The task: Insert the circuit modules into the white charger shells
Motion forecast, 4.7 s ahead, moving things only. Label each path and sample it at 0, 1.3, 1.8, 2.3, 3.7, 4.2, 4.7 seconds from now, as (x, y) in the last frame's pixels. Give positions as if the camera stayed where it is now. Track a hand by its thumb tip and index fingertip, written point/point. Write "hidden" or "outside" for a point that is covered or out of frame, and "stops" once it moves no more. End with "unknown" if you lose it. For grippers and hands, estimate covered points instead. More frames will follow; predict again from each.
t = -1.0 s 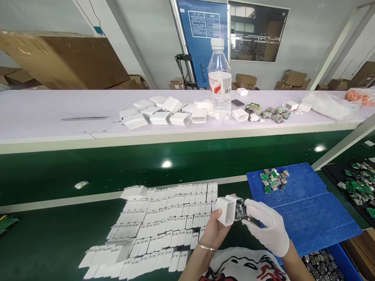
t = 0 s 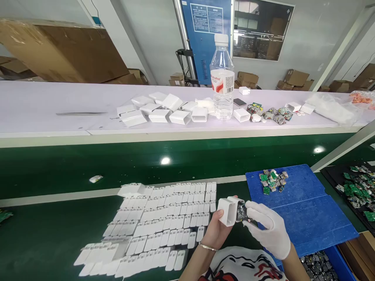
pair of white charger shells: (230, 210) (230, 210) (229, 216) (234, 217) (230, 210) (228, 210) (217, 205)
small circuit module: (241, 212) (241, 212) (239, 216) (242, 216) (237, 209) (235, 208) (223, 203)
small circuit module: hidden hidden hidden hidden (287, 188) (281, 194) (243, 199)
left hand: (223, 208)/(233, 194) (221, 209)/(233, 197) (221, 215)/(231, 197) (226, 211)/(233, 206) (228, 207)/(228, 201) (220, 205)/(227, 204) (210, 203)/(217, 200)
right hand: (247, 219)/(240, 207) (249, 218)/(242, 210) (248, 220)/(235, 213) (244, 209)/(241, 194) (291, 187)/(294, 185) (278, 192)/(281, 192) (244, 207)/(248, 196)

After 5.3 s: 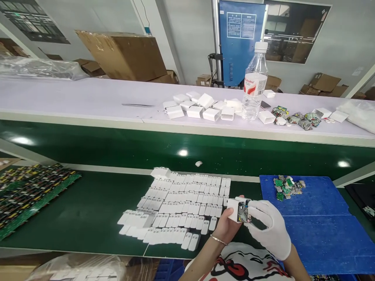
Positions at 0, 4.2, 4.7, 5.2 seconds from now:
right hand: (251, 219)/(246, 209) (279, 243)/(277, 220) unknown

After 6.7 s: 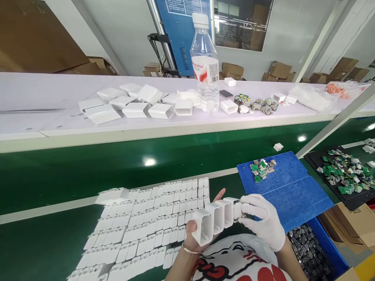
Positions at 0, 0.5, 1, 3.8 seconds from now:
row of four white charger shells: (214, 219) (216, 213) (217, 216) (202, 213)
small circuit module: (237, 209) (234, 207) (236, 206) (216, 202)
left hand: (198, 220)/(222, 192) (197, 210)/(222, 189) (198, 212)/(222, 190) (184, 217)/(196, 203)
right hand: (243, 218)/(237, 213) (234, 209)/(232, 198) (237, 219)/(233, 201) unknown

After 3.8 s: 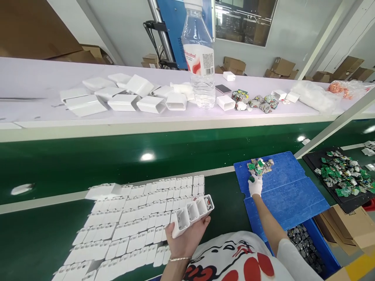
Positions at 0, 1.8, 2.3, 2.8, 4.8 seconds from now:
row of four white charger shells: (192, 215) (197, 223) (199, 227) (201, 226) (214, 222)
small circuit module: (208, 203) hidden hidden hidden (230, 216)
left hand: (172, 219)/(187, 204) (181, 229)/(201, 202) (186, 234)/(204, 201) (190, 238)/(205, 201) (200, 222)/(218, 203)

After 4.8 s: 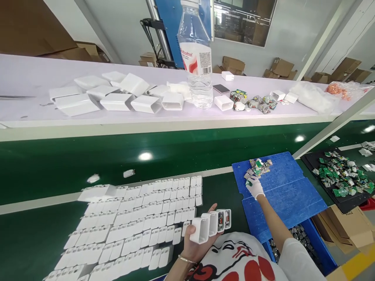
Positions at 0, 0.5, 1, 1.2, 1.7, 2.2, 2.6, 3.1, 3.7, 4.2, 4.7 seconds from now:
row of four white charger shells: (211, 225) (209, 226) (210, 226) (211, 226) (205, 230) (204, 232) (204, 230) (204, 231) (204, 232) stops
small circuit module: (249, 183) (250, 195) (250, 196) (246, 194) (218, 226) (217, 227) (215, 227) (216, 228) (216, 230) (215, 229) (213, 228)
left hand: (197, 225)/(216, 204) (194, 226)/(215, 205) (195, 227)/(216, 206) (197, 229)/(217, 206) (196, 235)/(213, 206) (194, 236)/(212, 206) (195, 235)/(211, 206) (196, 235)/(211, 204) (195, 237)/(212, 203) (193, 238)/(211, 206) (191, 236)/(210, 209)
right hand: (249, 180)/(250, 177) (259, 190)/(259, 187) (251, 192)/(252, 189) (242, 198)/(246, 190) (215, 236)/(209, 224) (217, 235)/(210, 225) (209, 236)/(207, 223) (215, 237)/(206, 229) (216, 242)/(211, 234) (215, 241)/(212, 231) (208, 234)/(203, 224)

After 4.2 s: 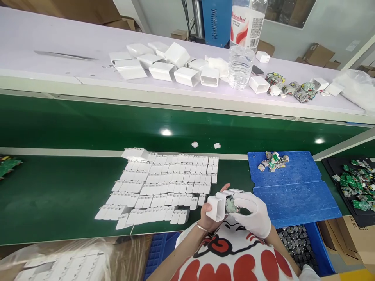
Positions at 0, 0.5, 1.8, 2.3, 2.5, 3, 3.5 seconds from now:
row of four white charger shells: (221, 205) (220, 204) (234, 215) (230, 201) (225, 196) (218, 199) (218, 199)
small circuit module: hidden hidden (248, 216) (244, 202) (239, 195) hidden hidden
small circuit module: hidden hidden (243, 216) (238, 201) (232, 195) hidden hidden
small circuit module: (231, 205) (230, 203) (236, 217) (230, 199) (224, 194) hidden hidden
small circuit module: hidden hidden (261, 169) (256, 172) (253, 173) (223, 204) hidden
left hand: (213, 206)/(229, 184) (212, 204)/(229, 186) (224, 215)/(241, 194) (219, 197)/(236, 187) (212, 194)/(230, 183) (214, 199)/(227, 179) (213, 200)/(226, 179)
right hand: (233, 213)/(231, 205) (228, 207)/(224, 197) (260, 169)/(263, 168) (258, 172)/(259, 171) (254, 173)/(255, 171) (234, 214)/(230, 205) unknown

